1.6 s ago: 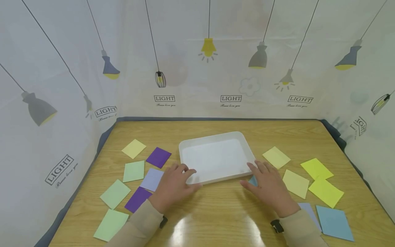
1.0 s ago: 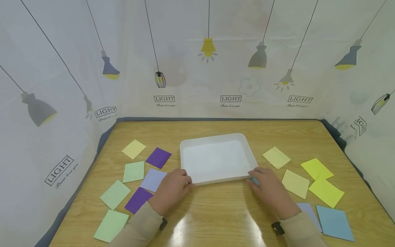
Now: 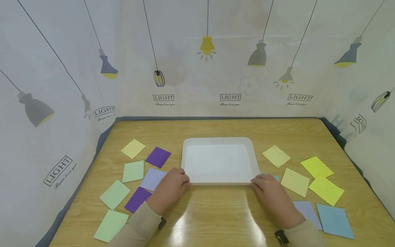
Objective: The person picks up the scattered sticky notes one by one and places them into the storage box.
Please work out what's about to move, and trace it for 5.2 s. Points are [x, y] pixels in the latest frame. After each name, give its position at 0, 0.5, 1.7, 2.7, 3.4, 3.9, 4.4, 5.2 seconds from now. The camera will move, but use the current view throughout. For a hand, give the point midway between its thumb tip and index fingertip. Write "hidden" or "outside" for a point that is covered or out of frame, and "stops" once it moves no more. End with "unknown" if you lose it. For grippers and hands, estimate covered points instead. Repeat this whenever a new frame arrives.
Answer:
right hand: [249, 180] [250, 178] [266, 175] [267, 177] [267, 176] [269, 176] [272, 171] [276, 165]

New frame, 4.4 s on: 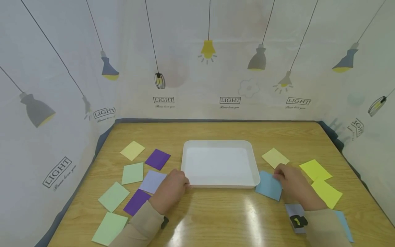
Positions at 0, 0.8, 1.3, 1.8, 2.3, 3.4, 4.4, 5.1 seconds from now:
light blue sticky note pad: [269, 185] [273, 178] [275, 175] [269, 172] [259, 169] [246, 172] [243, 175] [242, 175]
right hand: [271, 173] [276, 167] [276, 164] [269, 160] [259, 157] [246, 159] [242, 164] [243, 166]

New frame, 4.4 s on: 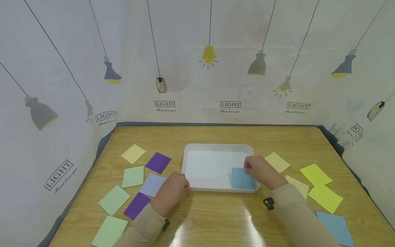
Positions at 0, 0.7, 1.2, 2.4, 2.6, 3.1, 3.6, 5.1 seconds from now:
right hand: [243, 168] [243, 170] [243, 170] [242, 169] [243, 169] [245, 171] [253, 175] [281, 196]

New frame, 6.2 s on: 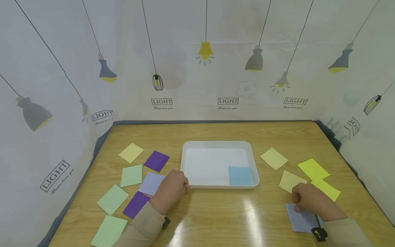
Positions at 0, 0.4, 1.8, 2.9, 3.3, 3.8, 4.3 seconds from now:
lavender sticky note pad: [303, 218] [303, 218] [299, 206] [281, 191] [273, 184] [266, 178] [254, 174]
right hand: [290, 201] [291, 201] [291, 188] [274, 175] [267, 169] [259, 163] [250, 160]

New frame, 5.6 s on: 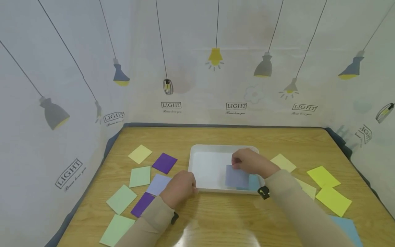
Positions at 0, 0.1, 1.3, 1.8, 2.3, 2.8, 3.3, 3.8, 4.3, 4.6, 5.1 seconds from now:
lavender sticky note pad: [237, 176] [235, 177] [226, 179] stops
right hand: [232, 165] [230, 166] [222, 170] [223, 169] [223, 169] [223, 169] [222, 169] [221, 168] [221, 167] [225, 167] [233, 168]

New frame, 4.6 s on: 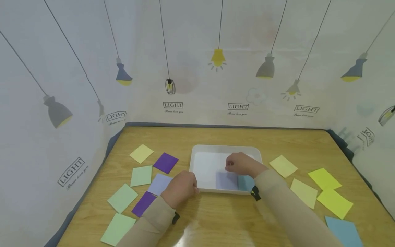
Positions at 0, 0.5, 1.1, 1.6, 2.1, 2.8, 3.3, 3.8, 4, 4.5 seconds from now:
right hand: [226, 167] [234, 169] [244, 172] [258, 178] [274, 185] [288, 190] [301, 194] [311, 202] [315, 205] [324, 211]

